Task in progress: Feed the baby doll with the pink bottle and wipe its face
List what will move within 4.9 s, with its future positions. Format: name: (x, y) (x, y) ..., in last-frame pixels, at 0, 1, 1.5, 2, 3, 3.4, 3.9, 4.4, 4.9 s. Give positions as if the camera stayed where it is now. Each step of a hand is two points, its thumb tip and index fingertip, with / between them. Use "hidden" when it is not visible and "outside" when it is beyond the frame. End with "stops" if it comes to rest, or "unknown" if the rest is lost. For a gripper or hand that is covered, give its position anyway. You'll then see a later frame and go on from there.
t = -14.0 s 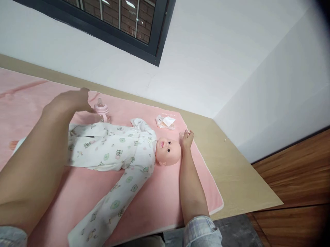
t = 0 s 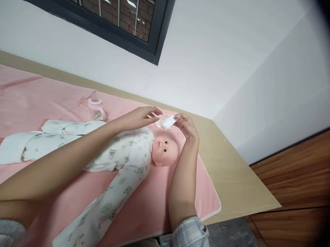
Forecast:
white folded wipe: (169, 122) (144, 131) (146, 132) (151, 145) (152, 142) (154, 141) (156, 138) (159, 137) (159, 139)
left hand: (160, 119)/(162, 116) (149, 131)/(150, 132) (151, 133)/(148, 134) (155, 144)/(152, 146) (151, 142)/(150, 144) (152, 139)/(154, 142) (153, 138)/(157, 141) (151, 136)/(161, 141) (151, 137)/(161, 143)
right hand: (175, 116)/(175, 119) (152, 126)/(153, 118) (170, 121)/(168, 115) (167, 130)/(165, 130) stops

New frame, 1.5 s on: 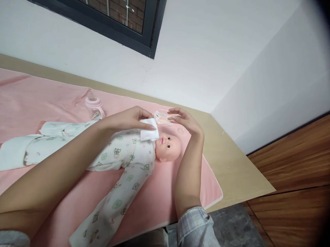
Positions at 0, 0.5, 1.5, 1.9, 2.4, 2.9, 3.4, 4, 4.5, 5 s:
white folded wipe: (150, 130) (155, 142) (156, 139) (157, 137) (159, 135) (162, 134) (162, 135) (162, 137) (160, 139) (158, 139)
left hand: (155, 130)/(152, 132) (158, 140)/(156, 143) (155, 139)/(154, 141) (155, 136)/(157, 139) (156, 135)/(160, 137) (154, 133)/(164, 137) (154, 134)/(164, 139) (156, 136)/(163, 140) (154, 140)/(162, 142) (156, 141)/(160, 142)
right hand: (172, 117)/(170, 112) (168, 126)/(166, 126) stops

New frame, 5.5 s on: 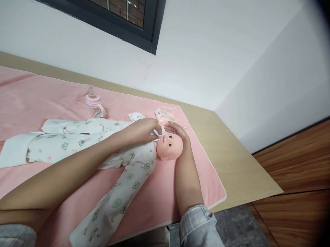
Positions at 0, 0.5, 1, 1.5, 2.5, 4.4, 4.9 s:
white folded wipe: (159, 134) (160, 131) (162, 130) (164, 133) (154, 123) (169, 115) (164, 122)
left hand: (155, 136)/(159, 136) (157, 134)/(161, 134) (157, 132)/(164, 135) (159, 135)/(165, 137) (149, 125)/(156, 128) (98, 92)/(87, 83) unknown
right hand: (170, 124)/(169, 122) (169, 124)/(169, 122) (170, 124)/(169, 123) (170, 123)/(169, 123) (177, 117)/(175, 120) (170, 121)/(175, 112) (187, 120)/(185, 117)

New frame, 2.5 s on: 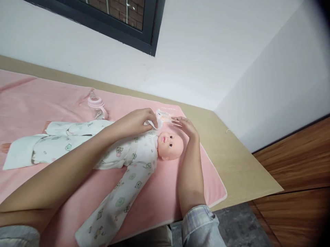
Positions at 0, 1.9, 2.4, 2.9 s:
white folded wipe: (155, 124) (169, 116) (164, 122) (164, 122)
left hand: (150, 126)/(157, 129) (100, 94)/(89, 85) unknown
right hand: (177, 117)/(175, 120) (171, 121)/(175, 112) (186, 121)/(185, 117) (180, 129)/(188, 123)

